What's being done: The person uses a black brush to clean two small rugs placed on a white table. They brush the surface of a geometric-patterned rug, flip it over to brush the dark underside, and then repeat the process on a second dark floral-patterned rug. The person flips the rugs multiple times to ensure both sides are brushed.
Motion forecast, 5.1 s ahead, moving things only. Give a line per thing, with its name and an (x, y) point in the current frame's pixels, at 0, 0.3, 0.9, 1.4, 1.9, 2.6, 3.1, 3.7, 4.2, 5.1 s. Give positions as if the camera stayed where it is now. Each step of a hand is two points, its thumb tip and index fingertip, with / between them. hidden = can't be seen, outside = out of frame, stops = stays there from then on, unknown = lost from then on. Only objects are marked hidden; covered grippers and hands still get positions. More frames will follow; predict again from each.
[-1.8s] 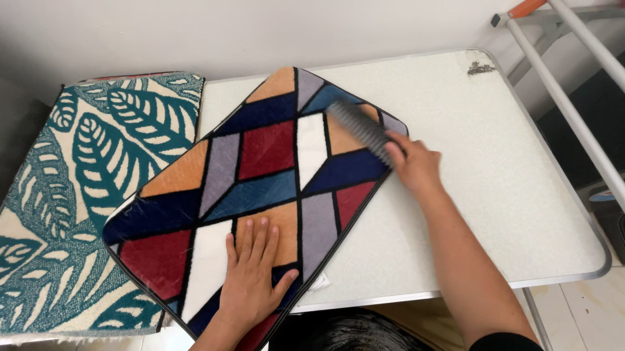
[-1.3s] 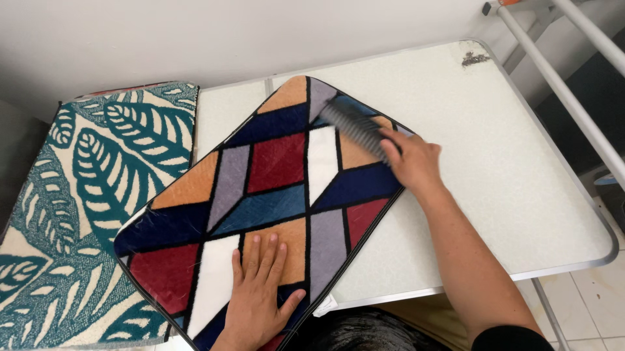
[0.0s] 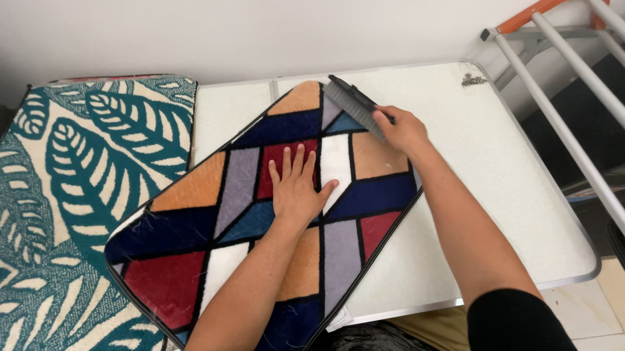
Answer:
black hand brush: (357, 105) (451, 154) (406, 89) (436, 86) (439, 146) (543, 176) (504, 113) (473, 116) (460, 86) (410, 74)
geometric rug with dark floral underside: (268, 214) (265, 214) (266, 210) (263, 208) (262, 205) (261, 199) (261, 199) (261, 199) (262, 202) (266, 204)
right hand: (375, 114)/(376, 109) (480, 163)/(476, 160) (420, 105)/(423, 92) (453, 109)/(456, 97) (473, 165)/(471, 148) (534, 208)/(555, 186) (494, 136)/(512, 120) (479, 135)/(492, 122) (474, 113)/(481, 95) (424, 96)/(429, 80)

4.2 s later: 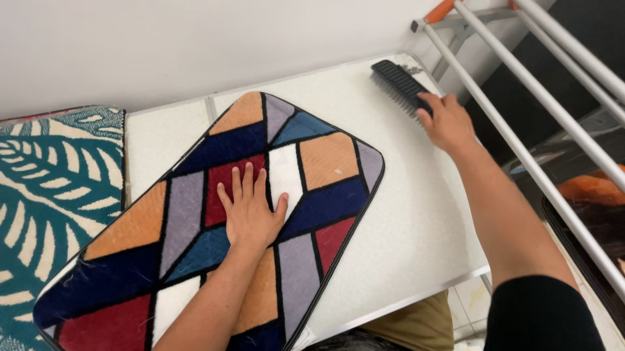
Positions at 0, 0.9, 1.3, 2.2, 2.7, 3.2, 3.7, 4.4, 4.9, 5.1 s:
black hand brush: (403, 90) (354, 82) (349, 121) (401, 136) (401, 140) (405, 130) (410, 134) (417, 129) (423, 122) (421, 121)
geometric rug with dark floral underside: (215, 229) (219, 231) (219, 232) (234, 239) (241, 240) (226, 227) (227, 225) (211, 185) (198, 222) (236, 222)
left hand: (285, 195)/(260, 168) (288, 195)/(262, 169) (287, 195)/(261, 168) (330, 264)/(314, 227) (310, 337)/(302, 271) (282, 288)/(296, 253) (282, 280)/(295, 250) (122, 232)/(132, 212) (18, 152)/(37, 118) (129, 151)/(132, 133)
right hand: (420, 115)/(424, 97) (370, 103)/(373, 86) (371, 147)/(371, 128) (416, 162)/(423, 148) (420, 160)/(426, 149) (424, 161)/(426, 142) (416, 165)/(427, 149) (437, 153)/(433, 145) (441, 150)/(439, 139) (439, 151)/(441, 138)

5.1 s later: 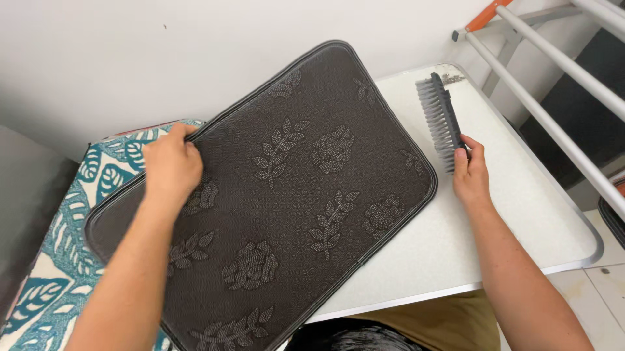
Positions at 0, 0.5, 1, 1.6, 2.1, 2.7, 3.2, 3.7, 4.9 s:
black hand brush: (441, 122) (421, 127) (285, 254) (303, 253) (282, 286) (275, 260) (270, 200) (277, 151) (346, 114)
geometric rug with dark floral underside: (264, 205) (282, 220) (283, 221) (281, 218) (282, 221) stops
left hand: (188, 144)/(192, 132) (243, 170)/(237, 157) (209, 166)/(214, 159) (187, 173)/(197, 163) (187, 176)/(197, 165) (195, 174)/(201, 163) (186, 177)/(189, 167) (245, 175)/(241, 169) (242, 173)/(238, 167)
right hand: (460, 150)/(464, 138) (441, 155)/(446, 138) (321, 279)/(315, 252) (332, 274)/(312, 252) (322, 293)/(302, 273) (311, 261)/(290, 246) (299, 199)/(287, 185) (297, 151)/(295, 136) (351, 125)/(359, 108)

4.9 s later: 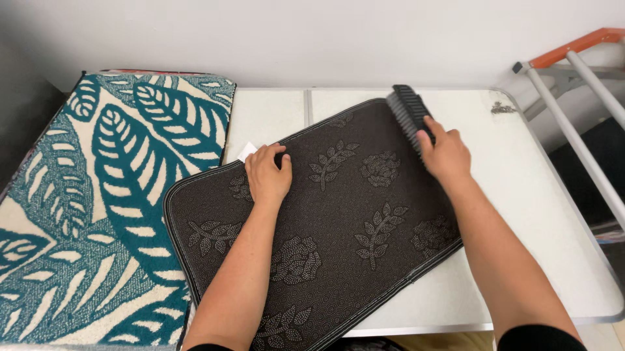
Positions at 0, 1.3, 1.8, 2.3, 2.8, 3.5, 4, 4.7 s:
black hand brush: (414, 121) (399, 104) (434, 121) (429, 186) (427, 217) (433, 128) (432, 131) (515, 154)
geometric rug with dark floral underside: (320, 220) (326, 223) (323, 226) (315, 221) (310, 211) (309, 214) (315, 217) (313, 211)
left hand: (288, 156)/(284, 149) (274, 148)/(233, 133) (276, 151)/(237, 133) (276, 151)/(240, 130) (278, 151)/(250, 128) (286, 157)/(269, 135) (289, 158)/(273, 139) (293, 156)/(281, 132)
right hand: (418, 134)/(427, 118) (401, 112)/(411, 102) (440, 127)/(446, 117) (446, 203)/(449, 177) (447, 249)/(449, 221) (444, 135)/(448, 124) (436, 143)/(448, 128) (518, 177)/(525, 166)

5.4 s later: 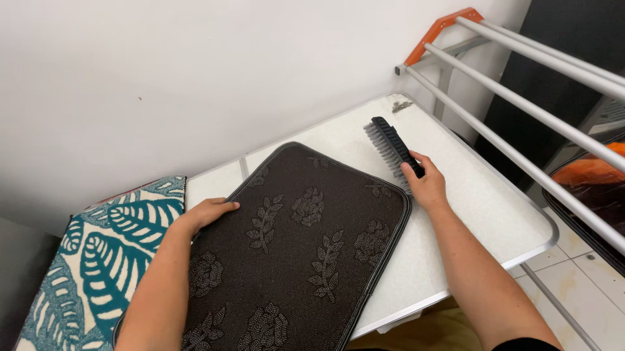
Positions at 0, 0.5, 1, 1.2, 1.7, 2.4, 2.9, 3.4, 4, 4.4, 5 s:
black hand brush: (393, 151) (391, 155) (392, 160) (392, 160) (395, 155) (401, 159) (390, 150) (293, 258) (276, 260) (331, 189) (265, 236)
geometric rug with dark floral underside: (273, 268) (245, 209) (212, 189) (216, 215) (267, 228) (262, 242) (266, 236) (268, 233) (262, 238) stops
left hand: (237, 204)/(233, 205) (156, 176)/(165, 170) (171, 246)/(170, 241) (192, 265)/(188, 267) (292, 272)/(309, 259) (288, 273)/(293, 247) (195, 245)/(189, 238) (150, 276)/(162, 257) (157, 273)/(164, 258) (161, 270)/(165, 258) (172, 262)/(171, 253)
right hand: (402, 167)/(411, 154) (399, 172)/(410, 157) (403, 173)/(411, 158) (403, 174)/(411, 158) (407, 173)/(415, 159) (411, 176)/(421, 161) (394, 173)/(401, 156) (320, 271)/(310, 249) (306, 268)/(294, 245) (350, 198)/(347, 180) (286, 245)/(278, 224)

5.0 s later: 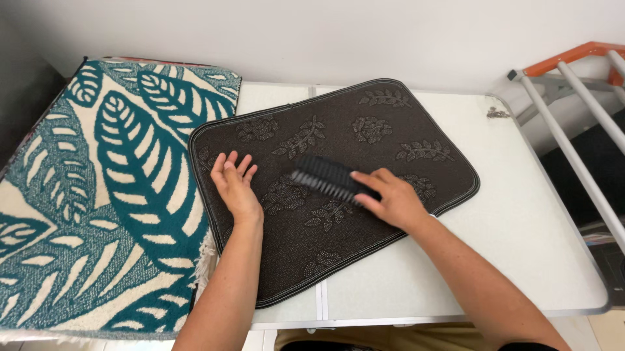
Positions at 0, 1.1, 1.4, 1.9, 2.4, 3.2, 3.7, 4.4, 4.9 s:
black hand brush: (335, 181) (435, 118) (316, 164) (402, 128) (450, 140) (457, 140) (386, 160) (380, 162) (361, 175)
left hand: (227, 164)/(224, 153) (239, 162)/(229, 152) (252, 163)/(235, 150) (266, 167)/(256, 153) (282, 171)/(274, 159) (290, 178)/(278, 157) (289, 177)/(280, 159) stops
right hand: (355, 200)/(353, 175) (440, 126)/(454, 118) (342, 181)/(338, 161) (414, 145)/(421, 131) (453, 158)/(467, 149) (460, 160)/(475, 150) (408, 176)/(413, 160) (401, 178)/(404, 163) (386, 198)/(386, 176)

